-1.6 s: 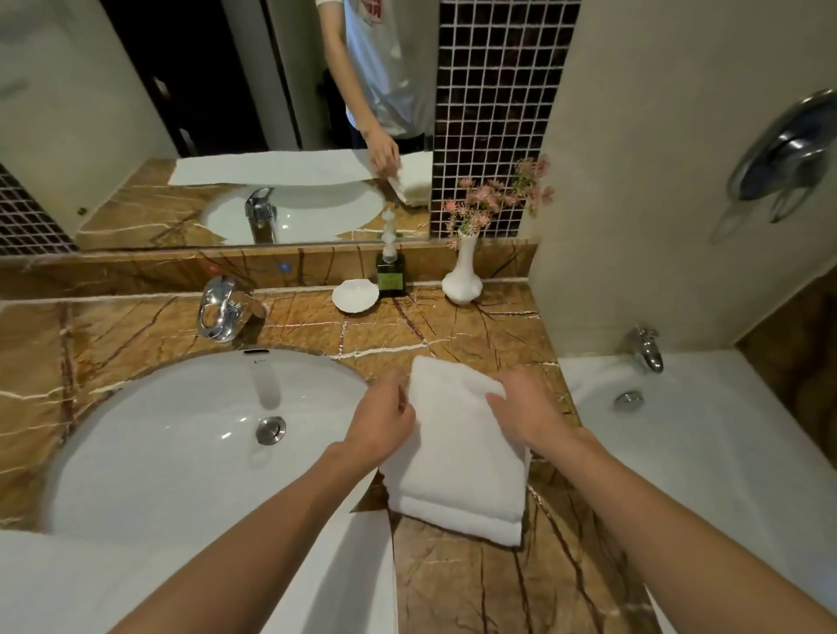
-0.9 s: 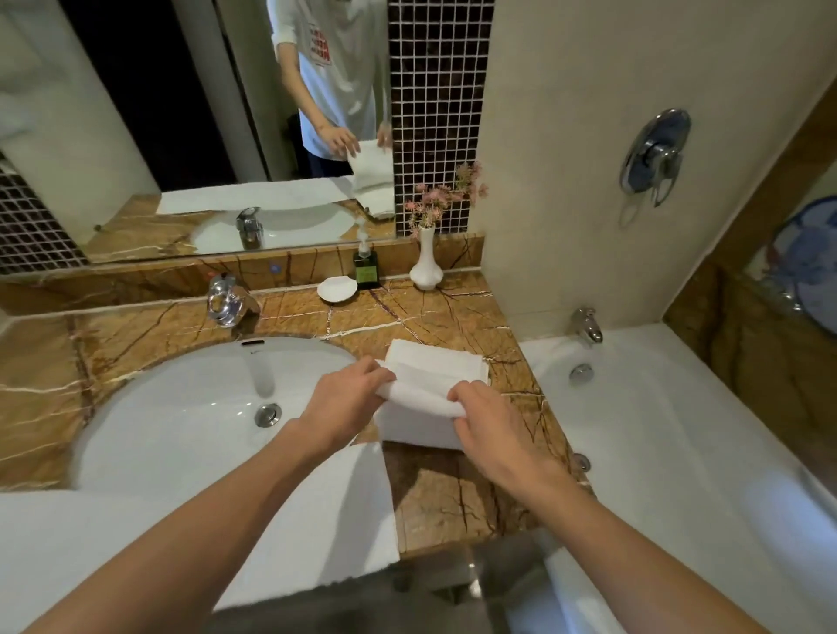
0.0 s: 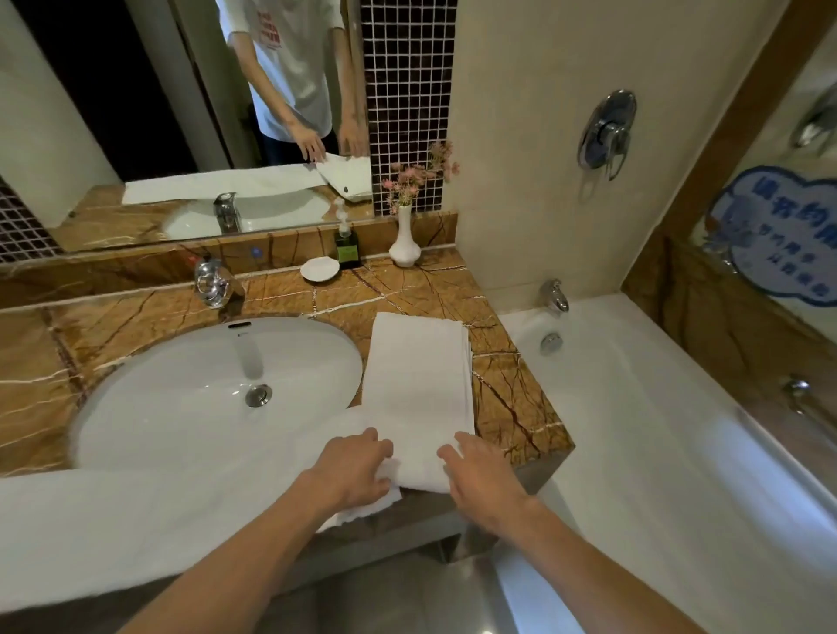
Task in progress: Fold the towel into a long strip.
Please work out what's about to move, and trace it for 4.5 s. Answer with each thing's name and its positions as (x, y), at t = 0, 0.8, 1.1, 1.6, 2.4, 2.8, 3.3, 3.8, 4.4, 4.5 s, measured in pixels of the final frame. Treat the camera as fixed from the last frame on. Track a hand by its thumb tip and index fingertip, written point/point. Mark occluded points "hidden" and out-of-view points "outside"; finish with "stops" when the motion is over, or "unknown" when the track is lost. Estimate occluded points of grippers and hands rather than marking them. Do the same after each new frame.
white folded hand towel: (418, 403) (418, 390) (417, 384) (416, 377) (417, 378) (438, 387) (429, 387) (459, 397) (449, 395) (449, 393)
left hand: (394, 471)/(393, 447) (397, 336)/(397, 321) (392, 317)/(381, 305) (391, 287)/(397, 294) (393, 282)/(407, 286) (404, 274)/(416, 281) (370, 295)/(399, 286) (431, 303)/(423, 311) (392, 283)/(393, 290) (388, 283)/(390, 288)
right hand: (452, 473)/(438, 444) (440, 337)/(436, 315) (435, 333)/(432, 312) (442, 320)/(444, 315) (418, 319)/(423, 321) (433, 318)/(422, 309) (455, 307)/(472, 321) (483, 295)/(479, 306) (481, 299)/(477, 304) (485, 297)/(485, 298)

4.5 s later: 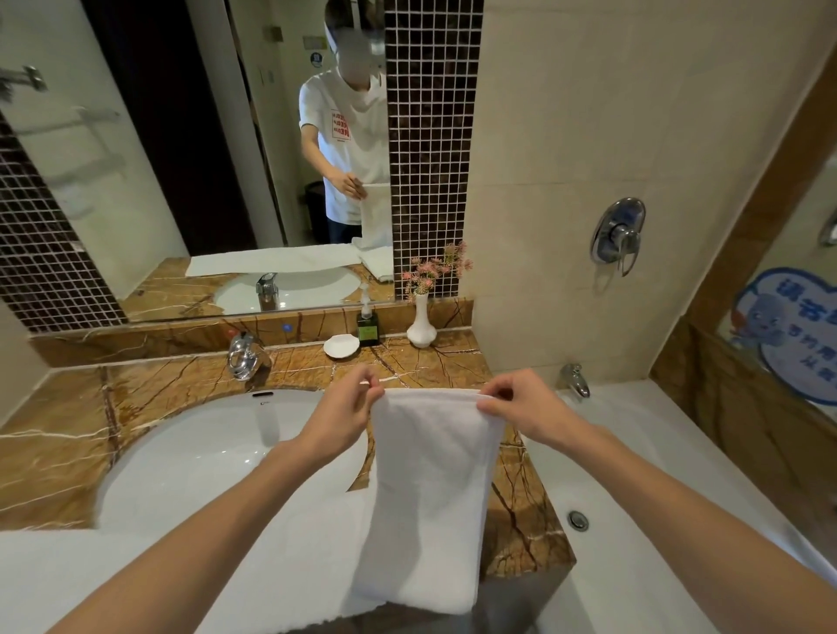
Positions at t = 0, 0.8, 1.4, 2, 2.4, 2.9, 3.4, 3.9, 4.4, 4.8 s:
white folded hand towel: (429, 499) (424, 500) (422, 501) (409, 478) (365, 450) (242, 521) (128, 623) outside (10, 571) outside
left hand: (382, 385)/(382, 391) (395, 398)/(390, 400) (393, 404)/(385, 397) (369, 384)/(363, 390) (301, 369)/(292, 378) (70, 516)/(67, 534) outside outside outside outside
right hand: (472, 403)/(471, 405) (485, 410)/(481, 414) (482, 408)/(478, 408) (458, 367)/(451, 360) (379, 333)/(370, 323) (181, 408)/(170, 414) (11, 514)/outside outside outside outside

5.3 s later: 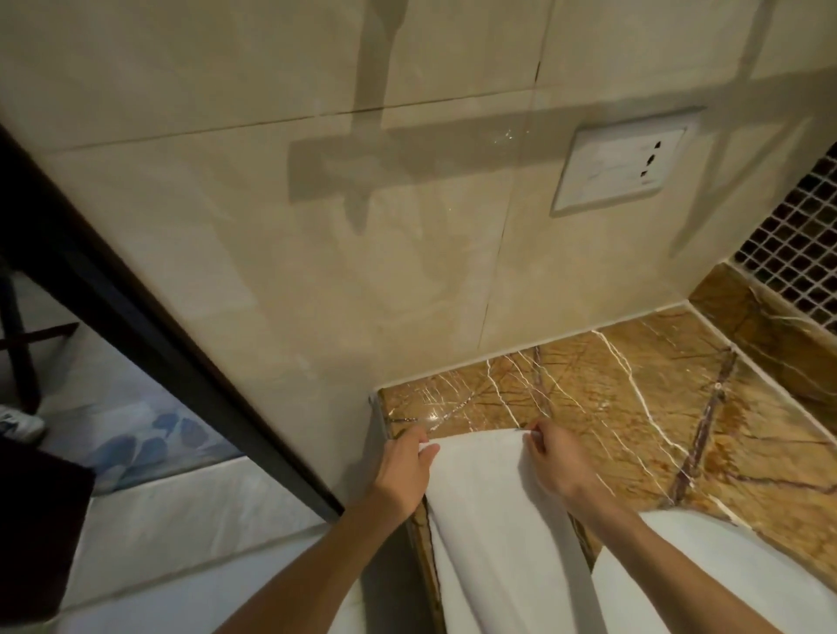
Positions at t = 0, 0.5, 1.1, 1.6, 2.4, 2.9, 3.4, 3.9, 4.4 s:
white folded hand towel: (504, 536) (505, 533) (491, 554) (519, 617) outside outside outside outside outside
left hand: (432, 436)/(424, 437) (437, 429)/(426, 425) (474, 504)/(461, 458) (497, 540)/(491, 491) outside outside outside outside outside
right hand: (528, 432)/(522, 444) (524, 420)/(522, 422) (494, 487)/(495, 445) (535, 555)/(541, 548) outside outside outside outside outside

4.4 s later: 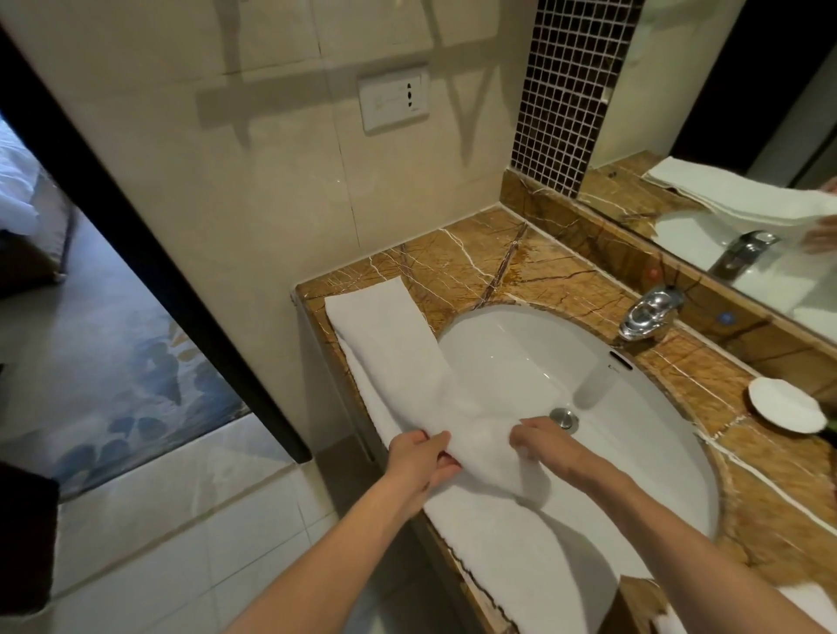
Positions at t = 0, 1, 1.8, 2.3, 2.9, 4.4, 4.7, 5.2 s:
white folded hand towel: (451, 418) (456, 423) (454, 457) (476, 486) (518, 517) (481, 483) (469, 503) (434, 442)
left hand: (449, 437)/(455, 440) (442, 452)/(452, 449) (449, 518)/(431, 464) (467, 550)/(442, 490) (524, 617)/(492, 547) (517, 567)/(493, 505) (444, 475)/(420, 433) (397, 390)/(380, 360)
right hand: (511, 443)/(527, 445) (492, 367)/(487, 386) (551, 485)/(539, 464) (582, 522)/(574, 521) (625, 538)/(631, 542) (527, 535)/(529, 513) (470, 489)/(462, 453) (401, 396)/(394, 359)

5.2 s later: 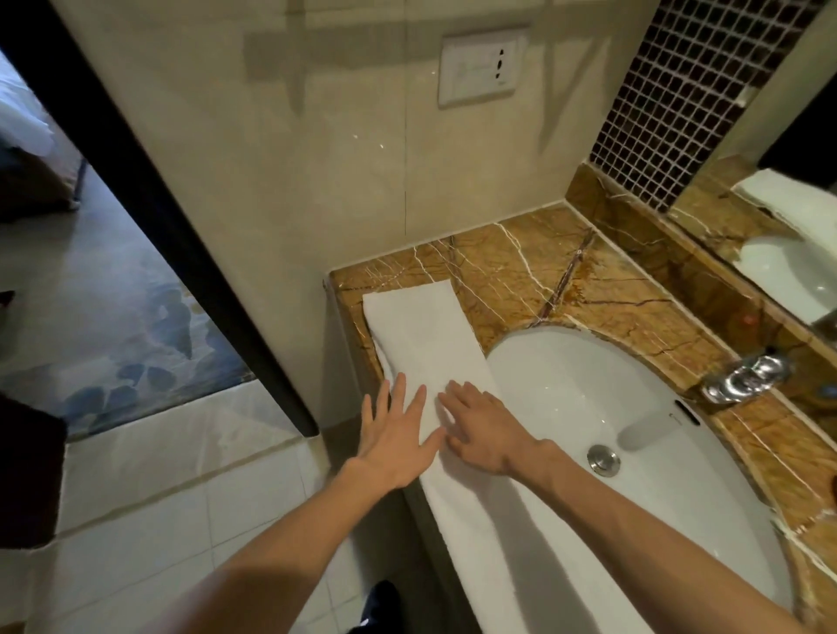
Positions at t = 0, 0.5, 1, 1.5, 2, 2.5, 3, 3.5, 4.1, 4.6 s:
white folded hand towel: (477, 490) (460, 441) (458, 438) (440, 408) (437, 387) (440, 386) (458, 412) (498, 470) (505, 506) (502, 498)
left hand: (440, 423)/(422, 381) (400, 350)/(382, 328) (388, 348)/(378, 345) (414, 337)/(402, 306) (409, 314)/(398, 286) (411, 319)/(406, 291) (434, 382)/(441, 360) (499, 529)/(496, 482) (534, 615)/(523, 548) (527, 617)/(517, 550)
right hand: (445, 432)/(439, 384) (420, 395)/(410, 359) (414, 392)/(411, 368) (425, 352)/(428, 321) (420, 326)/(423, 297) (427, 331)/(427, 307) (503, 408)/(500, 395) (562, 541)/(563, 529) (573, 557)/(583, 582) (568, 565)/(569, 590)

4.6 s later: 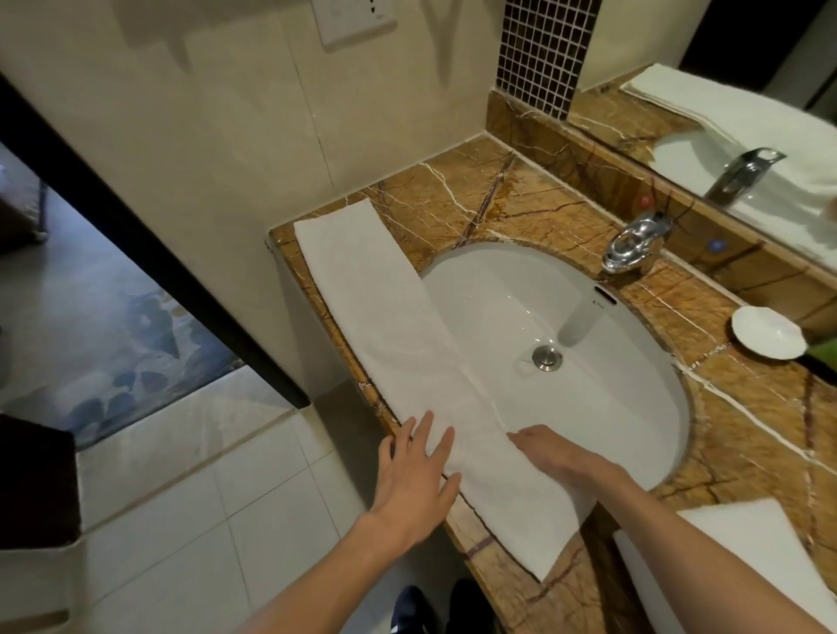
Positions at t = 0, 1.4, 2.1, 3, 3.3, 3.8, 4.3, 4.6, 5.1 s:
white folded hand towel: (425, 379) (427, 397) (433, 397) (433, 403) (432, 397) (432, 386) stops
white folded square towel: (739, 562) (739, 562) (739, 562) (739, 562) (739, 562) (739, 562) (709, 583) (708, 584) (704, 588)
left hand: (456, 468)/(448, 422) (479, 501)/(474, 445) (481, 499)/(481, 446) (495, 504)/(489, 448) (505, 498)/(506, 443) (631, 518)/(638, 493) (658, 580)/(687, 551) (701, 561)/(710, 517) (777, 570)/(750, 570)
right hand: (502, 434)/(507, 456) (511, 459)/(533, 460) (513, 462)/(526, 472) (521, 497)/(528, 447) (523, 493)/(528, 445) (654, 553)/(665, 520) outside outside outside

